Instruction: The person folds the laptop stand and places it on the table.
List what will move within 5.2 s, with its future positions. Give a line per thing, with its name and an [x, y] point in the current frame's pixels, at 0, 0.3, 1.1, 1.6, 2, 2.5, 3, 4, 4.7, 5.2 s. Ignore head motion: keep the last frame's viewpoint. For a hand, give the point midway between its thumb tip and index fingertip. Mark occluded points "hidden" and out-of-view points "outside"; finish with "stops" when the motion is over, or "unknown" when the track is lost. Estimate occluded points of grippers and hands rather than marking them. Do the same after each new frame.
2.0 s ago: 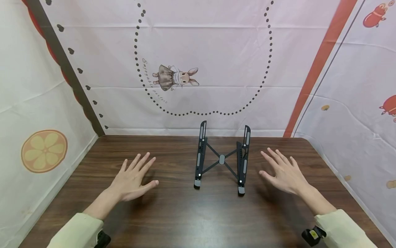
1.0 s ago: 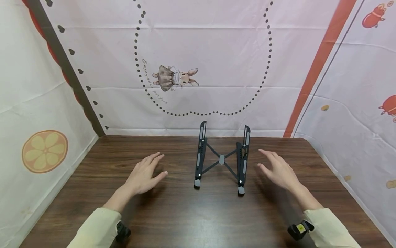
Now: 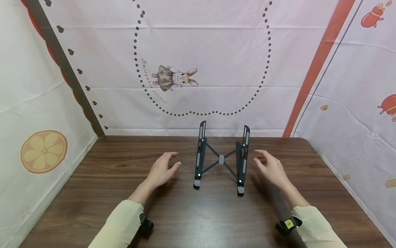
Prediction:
black folding laptop stand: [222, 159] [222, 159] [222, 159] [221, 159] [221, 160] [218, 160] [212, 160] [201, 161] stops
left hand: [176, 159] [182, 158] [192, 159] [196, 159] [196, 160] [193, 162] [186, 164] [176, 166] stops
right hand: [253, 156] [251, 156] [244, 159] [243, 161] [242, 162] [239, 164] [232, 164] [222, 165] stops

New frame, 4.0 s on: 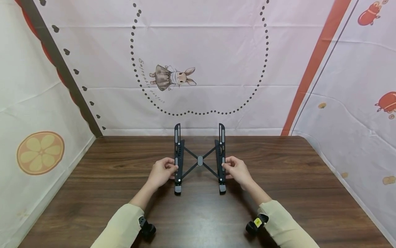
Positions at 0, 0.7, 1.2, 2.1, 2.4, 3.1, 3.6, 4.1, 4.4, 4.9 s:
left hand: [174, 166] [175, 166] [176, 166] [181, 166] [182, 166] [187, 166] [190, 166] [191, 166] [192, 166] [195, 166]
right hand: [220, 164] [220, 164] [220, 165] [219, 165] [218, 165] [215, 166] [214, 165] [212, 166] [212, 166] [208, 166]

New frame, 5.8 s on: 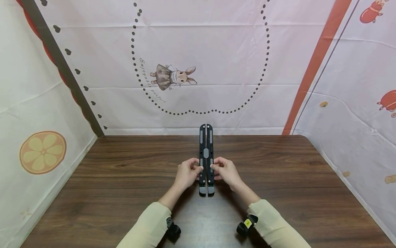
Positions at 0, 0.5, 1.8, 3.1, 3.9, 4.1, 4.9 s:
left hand: [200, 166] [201, 167] [201, 167] [206, 184] [204, 184] [203, 183] [195, 180]

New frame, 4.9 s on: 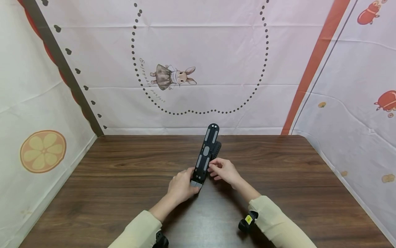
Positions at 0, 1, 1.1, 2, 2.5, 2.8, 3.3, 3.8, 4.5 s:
left hand: [194, 179] [186, 176] [185, 176] [183, 174] [179, 175] [177, 177] [176, 175] [173, 168] [171, 161]
right hand: [207, 167] [222, 140] [223, 138] [223, 137] [223, 139] [223, 139] [223, 139] [221, 138] [218, 137]

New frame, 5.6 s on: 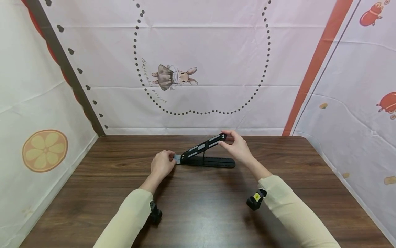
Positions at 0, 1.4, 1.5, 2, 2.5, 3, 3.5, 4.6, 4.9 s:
left hand: [173, 157] [184, 155] stops
right hand: [219, 137] [218, 136] [219, 136] [222, 143] [225, 152] [225, 160] [227, 163] [228, 171] [228, 173]

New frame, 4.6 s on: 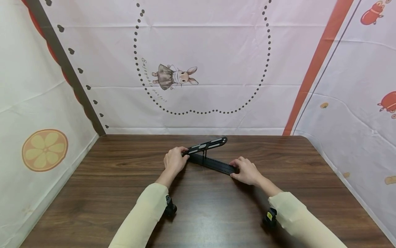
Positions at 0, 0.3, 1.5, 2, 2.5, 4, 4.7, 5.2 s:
black folding laptop stand: [204, 152] [204, 152] [205, 158] [204, 160] [204, 162] stops
left hand: [186, 152] [186, 152] [188, 151] [190, 151] [192, 151] [195, 151] [198, 150] [198, 149]
right hand: [228, 171] [228, 173] [224, 185] [222, 190] [214, 192] [209, 195] [208, 194] [206, 193]

